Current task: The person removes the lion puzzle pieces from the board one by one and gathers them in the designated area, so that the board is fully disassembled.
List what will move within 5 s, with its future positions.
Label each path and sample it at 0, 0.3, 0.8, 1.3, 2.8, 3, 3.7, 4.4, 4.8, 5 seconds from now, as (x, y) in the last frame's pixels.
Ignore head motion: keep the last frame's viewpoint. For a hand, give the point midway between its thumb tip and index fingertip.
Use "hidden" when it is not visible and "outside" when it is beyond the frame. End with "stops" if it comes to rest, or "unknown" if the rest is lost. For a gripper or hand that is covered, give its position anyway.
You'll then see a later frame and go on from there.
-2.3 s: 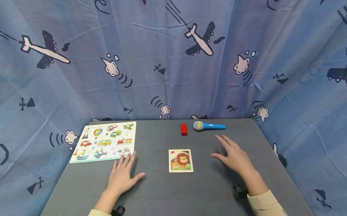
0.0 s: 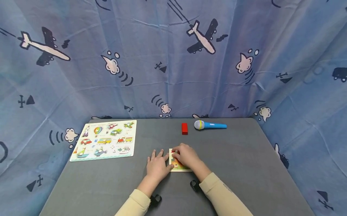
puzzle corner piece with red logo: (173, 152) (174, 152) (175, 151) (178, 147) (208, 144) stops
right hand: (178, 153) (178, 153) (178, 153) (184, 146) (213, 142) (213, 142) (209, 137) (196, 142) (187, 147) (184, 149)

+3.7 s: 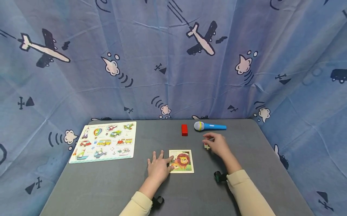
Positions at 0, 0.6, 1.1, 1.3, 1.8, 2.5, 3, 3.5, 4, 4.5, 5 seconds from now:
puzzle edge piece with mane top: (181, 155) (181, 155) (181, 155) (181, 155) (179, 154) (180, 154) (181, 153) (185, 147) (201, 144) (215, 144) (218, 145)
right hand: (209, 138) (196, 143) (187, 148) (184, 150) (181, 155) (182, 156) (185, 154) (191, 145) (207, 141) (221, 141) (224, 142)

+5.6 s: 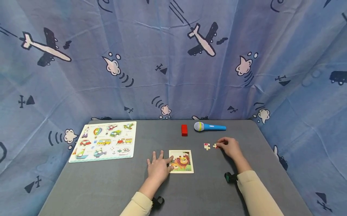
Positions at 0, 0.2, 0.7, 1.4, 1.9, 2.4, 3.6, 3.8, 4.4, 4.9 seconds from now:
puzzle corner piece with mane and foliage: (187, 155) (187, 155) (187, 155) (187, 155) (187, 154) (187, 154) (210, 142) (217, 141) (227, 144) (228, 145)
right hand: (222, 143) (220, 140) (208, 142) (192, 152) (189, 156) (189, 157) (215, 139) (222, 137) (232, 140) (232, 142)

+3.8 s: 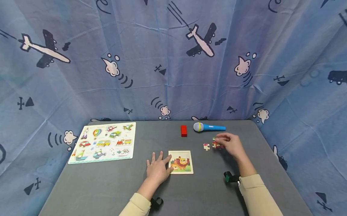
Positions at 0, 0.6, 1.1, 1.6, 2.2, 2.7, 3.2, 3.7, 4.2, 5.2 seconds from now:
puzzle corner piece with mane and foliage: (216, 141) (227, 144) stops
right hand: (221, 137) (231, 140) (232, 142) (232, 142) (224, 137) (212, 141) (195, 150) (182, 157) (178, 162) (184, 154)

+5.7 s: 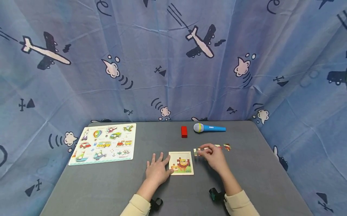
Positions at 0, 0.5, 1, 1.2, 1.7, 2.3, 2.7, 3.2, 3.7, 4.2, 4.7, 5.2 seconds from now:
puzzle edge piece with cub's head: (197, 152) (207, 155) stops
puzzle center piece with lion's face: (181, 163) (181, 163) (181, 163) (181, 163) (181, 163) (181, 163) (181, 163) (181, 161) (181, 160) (187, 157) (207, 153) (216, 154)
right hand: (204, 150) (215, 153) (216, 155) (216, 154) (212, 148) (194, 150) (186, 157) (184, 161) (184, 159) (192, 155) (212, 148) (222, 150)

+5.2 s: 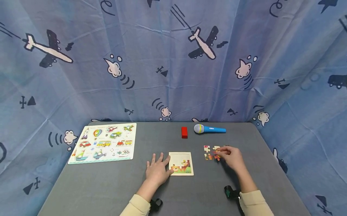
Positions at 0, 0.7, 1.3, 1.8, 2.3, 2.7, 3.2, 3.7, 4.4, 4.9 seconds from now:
puzzle edge piece with lion's cheek: (187, 163) (187, 163) (187, 163) (187, 163) (187, 163) (187, 162) (187, 162) (188, 158) (211, 153) (228, 155)
right hand: (222, 151) (224, 153) (218, 147) (203, 152) (191, 160) (189, 162) (189, 163) (194, 156) (219, 150) (235, 152)

